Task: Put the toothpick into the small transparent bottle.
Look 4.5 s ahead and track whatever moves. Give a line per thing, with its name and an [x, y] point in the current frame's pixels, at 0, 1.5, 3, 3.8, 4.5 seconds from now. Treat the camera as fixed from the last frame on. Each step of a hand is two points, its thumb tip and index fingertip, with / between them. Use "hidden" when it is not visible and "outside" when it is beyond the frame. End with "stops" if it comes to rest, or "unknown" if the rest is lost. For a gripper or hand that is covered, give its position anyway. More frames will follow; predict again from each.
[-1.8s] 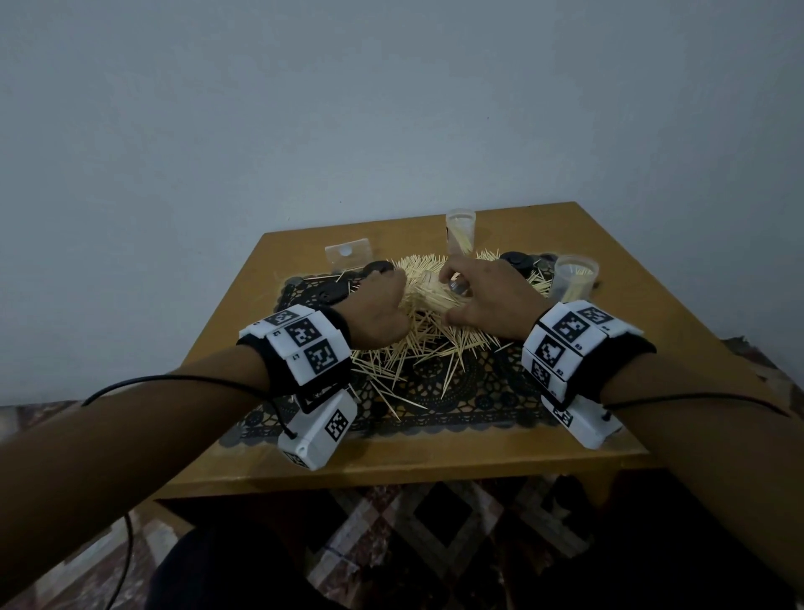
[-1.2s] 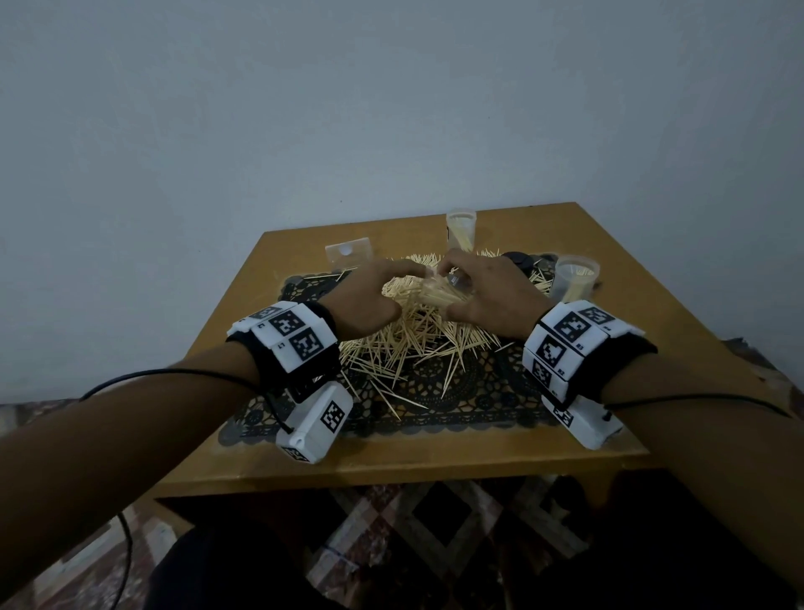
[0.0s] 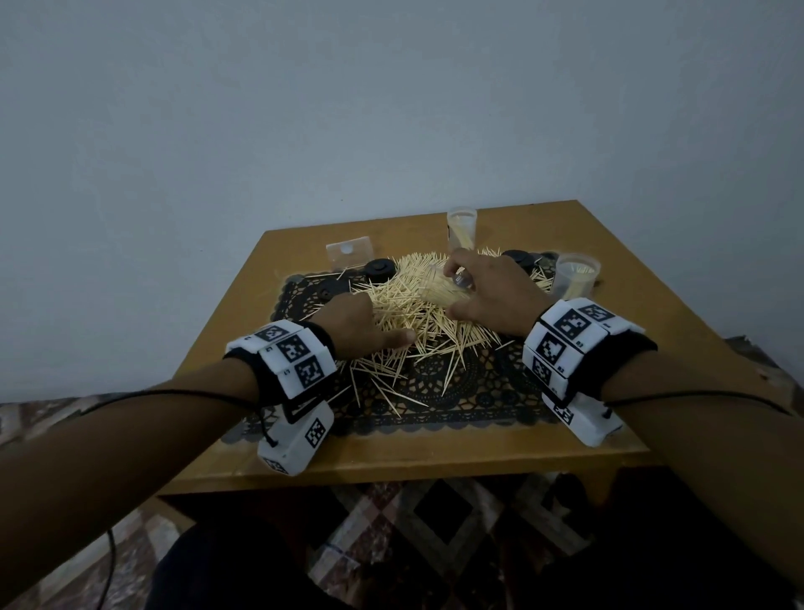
bunch of toothpicks: hidden [387, 303] [412, 289] [410, 293] [418, 294]
left hand: [416, 334]/[365, 331] [380, 311]/[358, 317] [415, 300]/[412, 283] [405, 293]/[398, 289] [407, 291]/[408, 285]

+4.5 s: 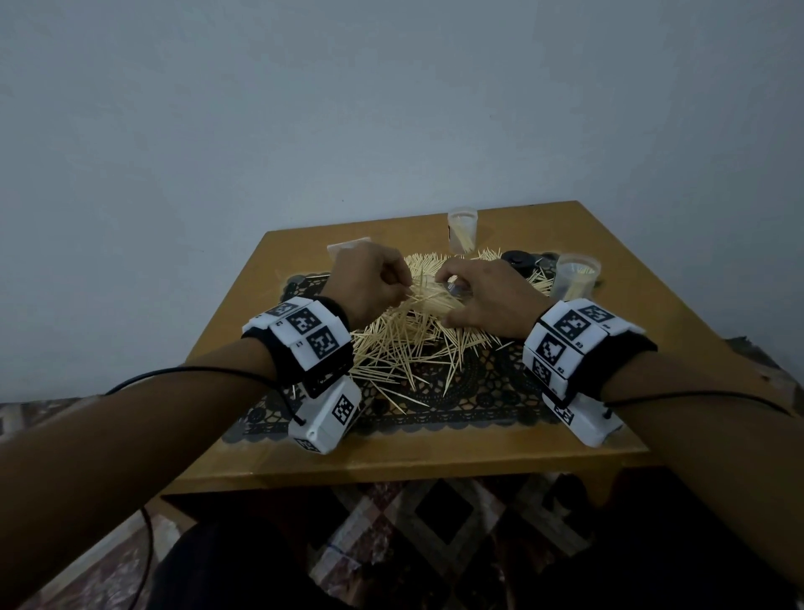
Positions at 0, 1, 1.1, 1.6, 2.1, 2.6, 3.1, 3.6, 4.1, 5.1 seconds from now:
left hand: [407, 291]/[409, 285] [415, 282]/[415, 273] [403, 285]/[408, 279] [410, 290]/[414, 281] [407, 286]/[406, 297] [409, 291]/[413, 290] [411, 292]/[410, 291] [383, 281]/[393, 282] [408, 333]/[391, 314] [388, 324]/[363, 328]

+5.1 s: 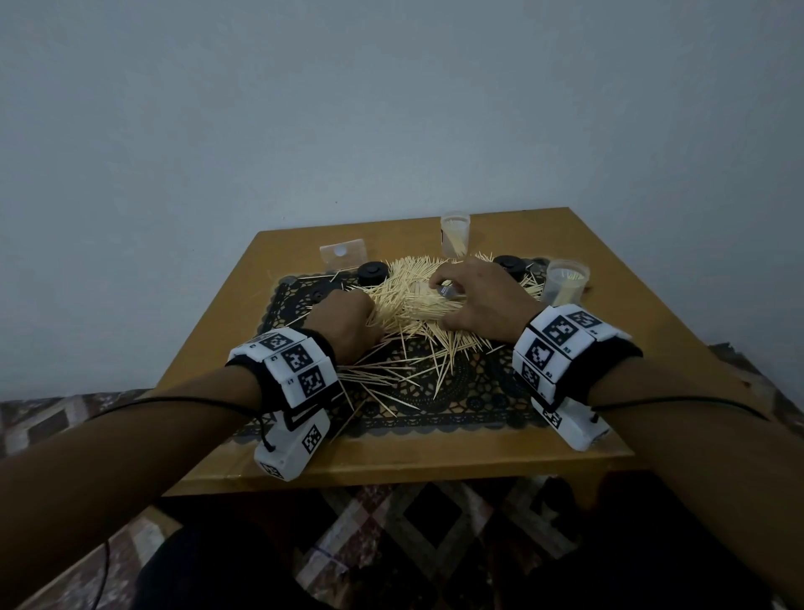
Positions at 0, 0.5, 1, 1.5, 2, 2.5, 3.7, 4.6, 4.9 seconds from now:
bunch of toothpicks: [378, 322] [383, 306] [405, 301] [410, 305] hidden hidden hidden hidden hidden
left hand: [379, 326]/[355, 330] [376, 305]/[360, 318] [394, 305]/[395, 305] [389, 307]/[401, 292] [372, 306]/[389, 277] [386, 290]/[391, 277] [412, 321]/[403, 266] [386, 315]/[398, 249] [396, 359]/[364, 313]
right hand: [437, 327]/[433, 289] [444, 321]/[440, 285] [438, 327]/[432, 290] [433, 328]/[428, 288] [434, 328]/[429, 289] [430, 325]/[432, 287] [430, 323]/[435, 289] [433, 318]/[438, 283] [444, 308]/[448, 277]

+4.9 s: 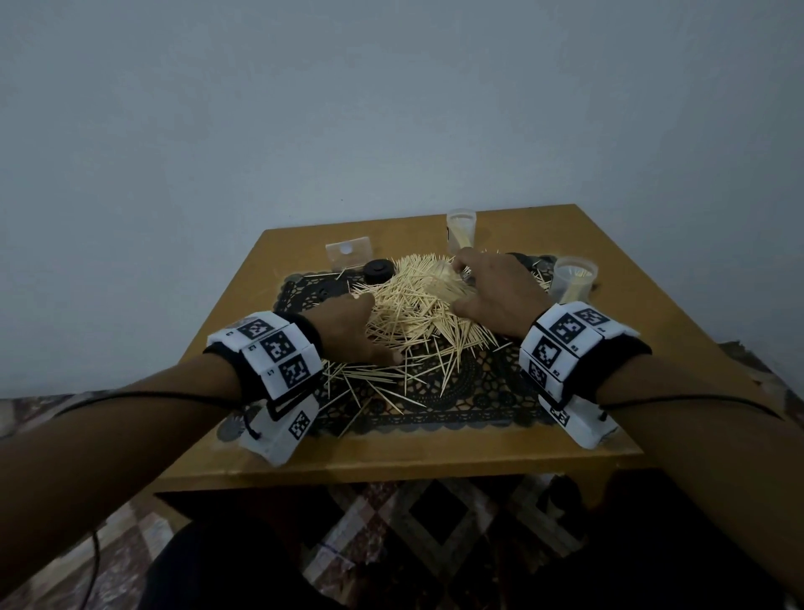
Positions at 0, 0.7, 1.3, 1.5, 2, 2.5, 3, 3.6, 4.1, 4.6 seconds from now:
small transparent bottle: [446, 285] [442, 289] [443, 289] [442, 290] [436, 298] stops
bunch of toothpicks: hidden hidden hidden [388, 303] [412, 305] [417, 301] hidden hidden hidden hidden
bunch of toothpicks: hidden hidden hidden hidden hidden hidden hidden [365, 340] [377, 322] [404, 297]
left hand: [402, 357]/[370, 311] [407, 325]/[402, 298] [403, 315]/[395, 297] [393, 302]/[387, 297] [409, 309]/[400, 292] [408, 280]/[408, 281] [363, 394]/[357, 318] [358, 351]/[361, 336] [367, 325]/[365, 331] [395, 300]/[396, 298]
right hand: [450, 305]/[454, 274] [445, 314]/[449, 280] [445, 315]/[450, 282] [445, 316]/[448, 283] [439, 325]/[434, 288] [441, 326]/[437, 288] stops

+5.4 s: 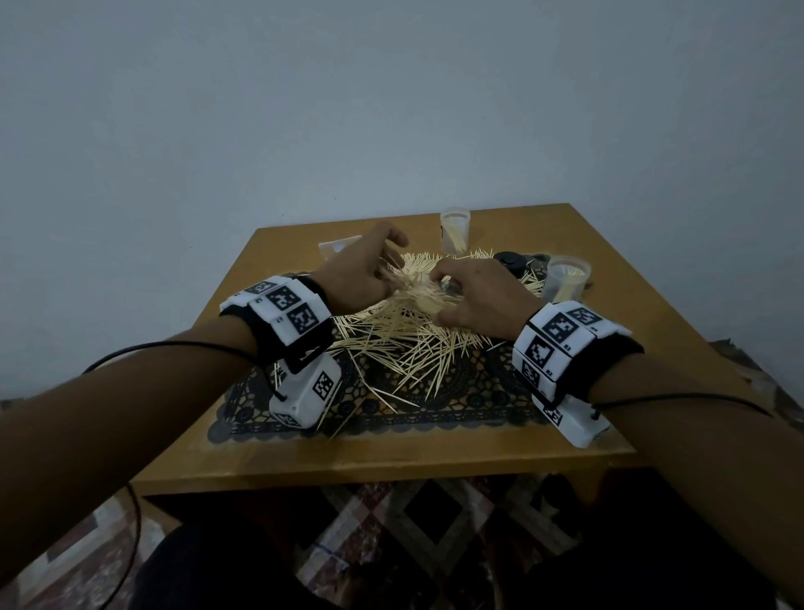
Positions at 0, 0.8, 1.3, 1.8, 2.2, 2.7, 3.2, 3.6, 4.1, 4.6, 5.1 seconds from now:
left hand: [392, 291]/[404, 250] [390, 303]/[396, 254] [392, 322]/[397, 303] [388, 318]/[406, 282] [388, 323]/[412, 292] [398, 325]/[423, 302] [387, 310]/[405, 293] [397, 331]/[408, 318] [381, 306]/[393, 264] [353, 349]/[378, 309] [378, 333]/[406, 306]

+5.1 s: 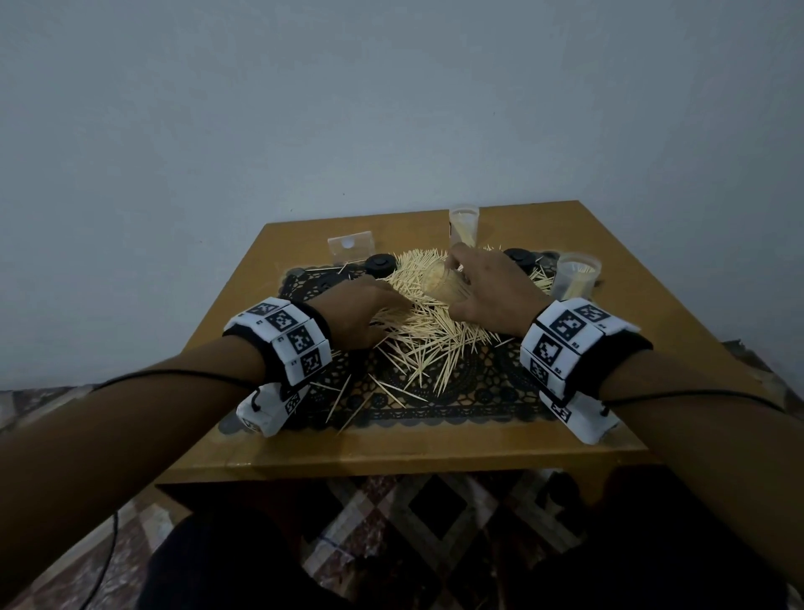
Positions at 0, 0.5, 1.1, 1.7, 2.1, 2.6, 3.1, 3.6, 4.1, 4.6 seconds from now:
bunch of toothpicks: hidden [401, 315] [397, 304] [402, 290] [412, 298] [411, 292] [411, 290] hidden hidden hidden
left hand: [387, 328]/[414, 302] [397, 321]/[409, 305] [392, 309]/[399, 294] [396, 300]/[398, 289] [402, 307]/[404, 287] [408, 301]/[411, 276] [405, 299]/[408, 285] [401, 289]/[403, 276] [393, 277]/[394, 266] [399, 329]/[396, 302]
right hand: [447, 312]/[449, 276] [444, 314]/[445, 279] [448, 316]/[447, 279] [444, 319]/[439, 285] [444, 323]/[438, 286] [443, 322]/[434, 286] [445, 320]/[437, 284] [444, 318]/[438, 284] [444, 316]/[447, 280] [445, 311]/[449, 276]

